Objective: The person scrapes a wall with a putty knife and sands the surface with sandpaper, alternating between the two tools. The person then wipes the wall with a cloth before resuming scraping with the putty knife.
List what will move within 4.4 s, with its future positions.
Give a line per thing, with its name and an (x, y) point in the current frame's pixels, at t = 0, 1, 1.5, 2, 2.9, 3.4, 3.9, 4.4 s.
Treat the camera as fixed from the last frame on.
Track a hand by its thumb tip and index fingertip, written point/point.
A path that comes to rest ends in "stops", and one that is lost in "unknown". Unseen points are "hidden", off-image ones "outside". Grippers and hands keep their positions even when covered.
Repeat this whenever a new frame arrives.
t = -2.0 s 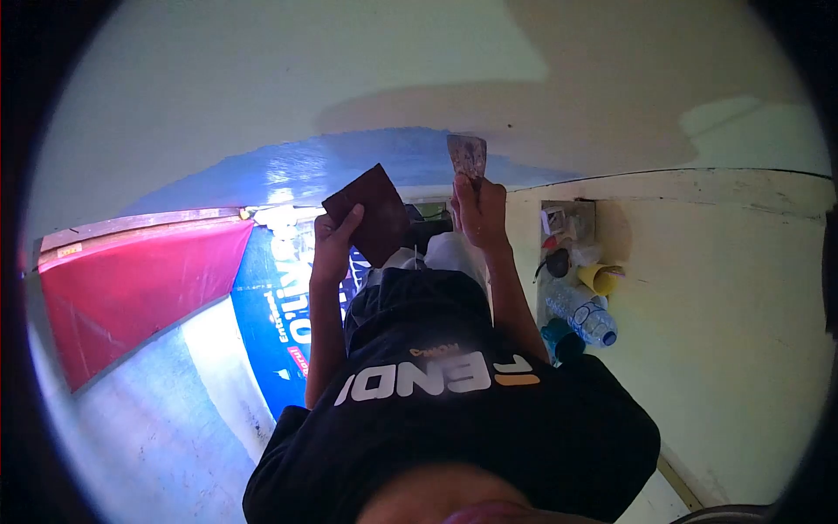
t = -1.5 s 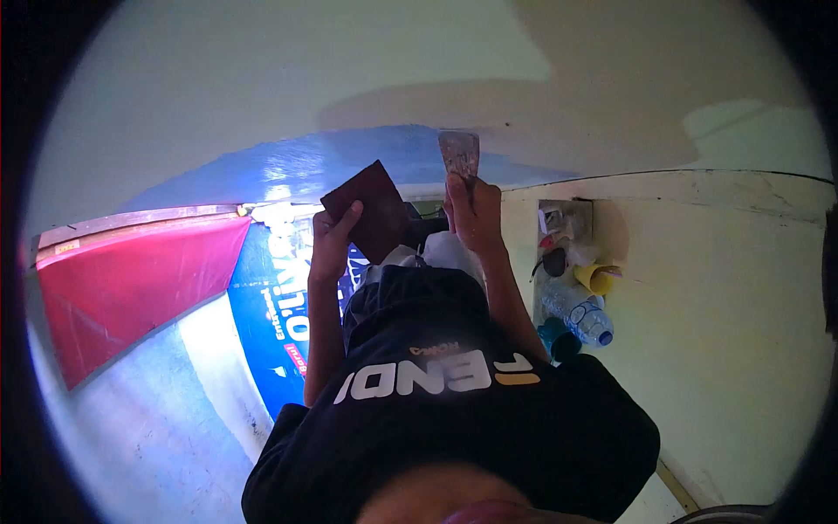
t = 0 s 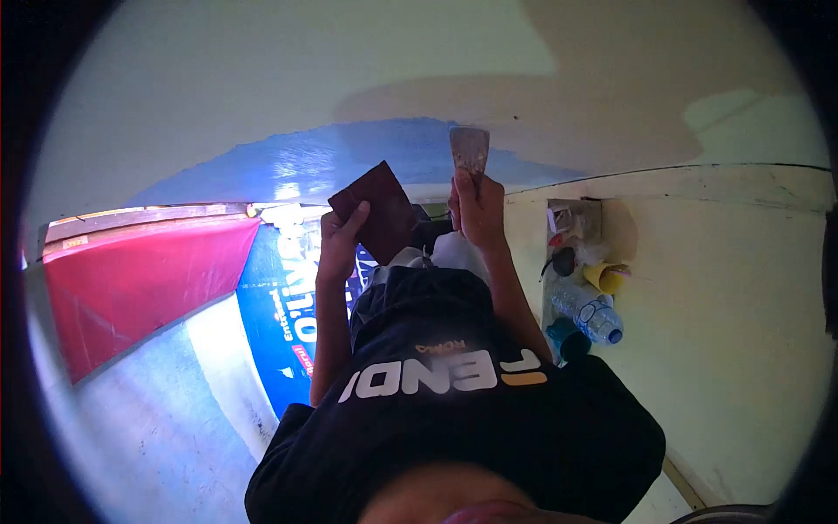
left hand: (364, 204)/(371, 198) (363, 204)/(368, 199) (363, 206)/(369, 200) (366, 207)/(372, 202) (355, 205)/(363, 199) (347, 207)/(355, 199) (353, 201)/(361, 196) (354, 200)/(361, 196)

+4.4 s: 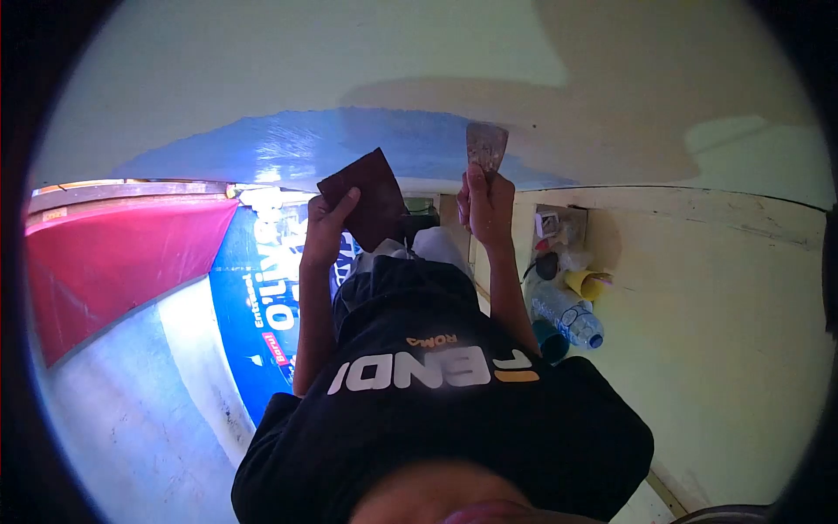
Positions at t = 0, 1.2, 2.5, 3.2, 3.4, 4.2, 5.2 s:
metal putty knife: (487, 153) (482, 151) (455, 147) (443, 145) (437, 140) (421, 139) (427, 142)
dark brown sandpaper sheet: (365, 198) (363, 198) (356, 195) (352, 200) (351, 199) (344, 198) (339, 201)
left hand: (355, 188)/(361, 185) (352, 190)/(359, 186) (345, 187)/(352, 182) (341, 193)/(348, 187) (342, 192)/(349, 187) (334, 194)/(341, 187) (329, 195)/(336, 189)
right hand: (472, 167)/(468, 191) (465, 165)/(463, 193) (437, 163)/(435, 188) (426, 161)/(423, 188) (420, 156)/(418, 186) (403, 155)/(401, 186) (409, 161)/(405, 191)

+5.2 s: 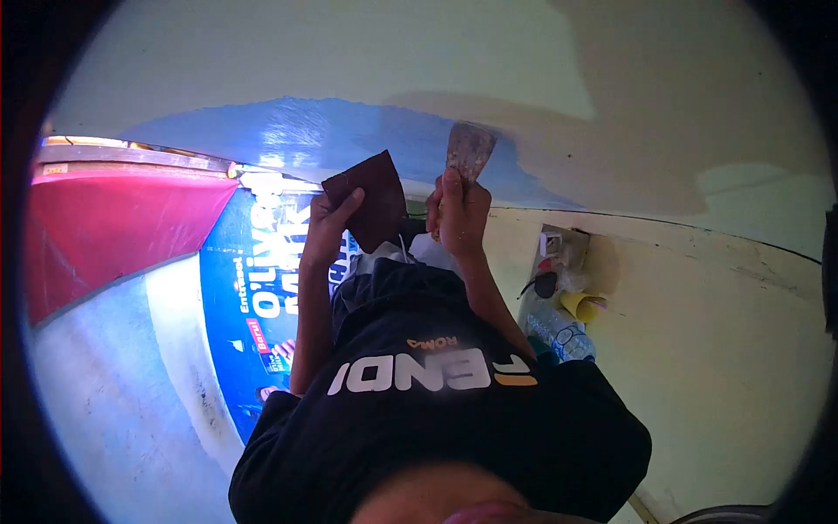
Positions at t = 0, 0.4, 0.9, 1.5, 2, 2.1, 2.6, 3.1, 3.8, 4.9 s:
metal putty knife: (469, 156) (474, 158) (471, 156) (473, 159) (477, 159) (474, 155) (509, 195) (544, 210) (522, 185) (508, 175)
dark brown sandpaper sheet: (368, 199) (368, 200) (371, 200) (379, 199) (382, 200) (382, 201) (361, 115) (442, 180) (439, 189) (406, 193)
left hand: (359, 192)/(365, 186) (358, 191)/(365, 186) (361, 192)/(366, 186) (368, 190)/(374, 182) (372, 191)/(377, 184) (374, 193)/(379, 186) (388, 153)/(377, 121) (440, 208)/(445, 186) (439, 195)/(432, 202) (401, 194)/(400, 185)
right hand: (450, 172)/(440, 200) (455, 173)/(445, 199) (453, 171)/(443, 200) (459, 172)/(448, 199) (463, 172)/(454, 200) (459, 171)/(450, 200) (504, 209)/(501, 229) (536, 230)/(529, 242) (513, 200)/(502, 224) (494, 188)/(483, 210)

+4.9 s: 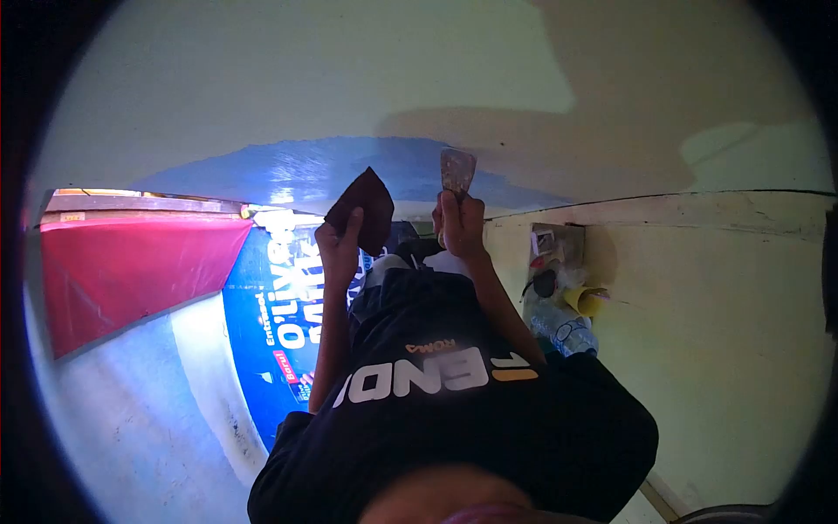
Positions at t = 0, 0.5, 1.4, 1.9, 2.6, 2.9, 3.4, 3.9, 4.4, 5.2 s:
metal putty knife: (457, 177) (457, 172) (453, 169) (448, 171) (460, 180) (481, 190) (467, 178) stops
dark brown sandpaper sheet: (364, 210) (363, 222) (350, 225) (358, 221) (374, 223) (389, 211) (375, 204) (373, 204) (373, 202) (369, 198)
left hand: (358, 210)/(360, 203) (357, 220)/(358, 211) (341, 226)/(343, 217) (349, 223)/(351, 212) (365, 222)/(365, 211) (380, 208)/(383, 203) (365, 206)/(365, 202) (363, 204)/(362, 201) (361, 199)/(362, 193) (357, 196)/(357, 191)
right hand: (444, 191)/(439, 214) (443, 188)/(437, 213) (437, 187)/(434, 208) (433, 186)/(430, 210) (448, 194)/(447, 215) (470, 206)/(470, 223) (457, 195)/(455, 214) (450, 192)/(448, 212) stops

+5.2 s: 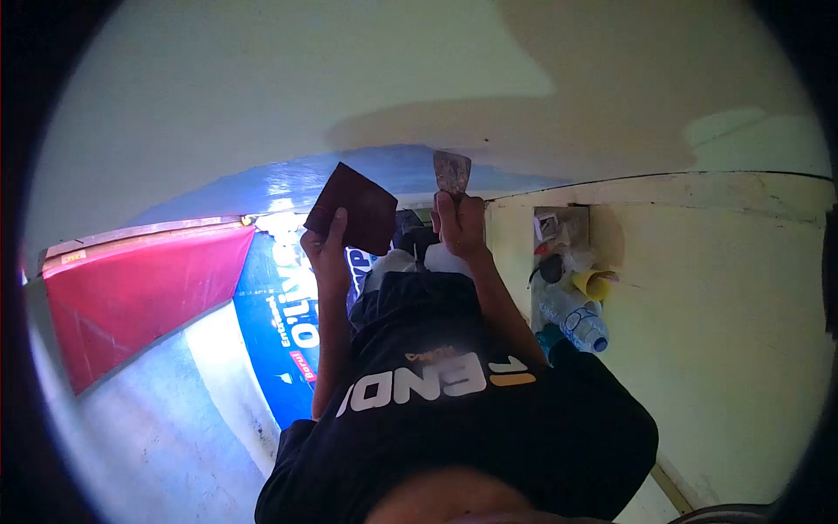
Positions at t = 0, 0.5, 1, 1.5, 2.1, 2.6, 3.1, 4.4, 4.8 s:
metal putty knife: (453, 179) (451, 176) (451, 176) (450, 176) (448, 175) (442, 174) (434, 173) (401, 176) (384, 171)
dark brown sandpaper sheet: (354, 210) (350, 213) (345, 212) (344, 210) (342, 210) (342, 210) (338, 215) (330, 226) (325, 227)
left hand: (340, 211)/(341, 203) (336, 213)/(338, 206) (330, 210)/(335, 207) (331, 209)/(336, 206) (328, 211)/(333, 207) (328, 211)/(334, 206) (326, 215)/(332, 208) (318, 227)/(323, 221) (314, 230)/(319, 223)
right hand: (441, 191)/(439, 220) (437, 192)/(435, 220) (435, 191)/(435, 217) (433, 192)/(432, 217) (429, 192)/(429, 219) (424, 190)/(425, 219) (416, 193)/(417, 218) (389, 191)/(397, 221) (376, 196)/(384, 223)

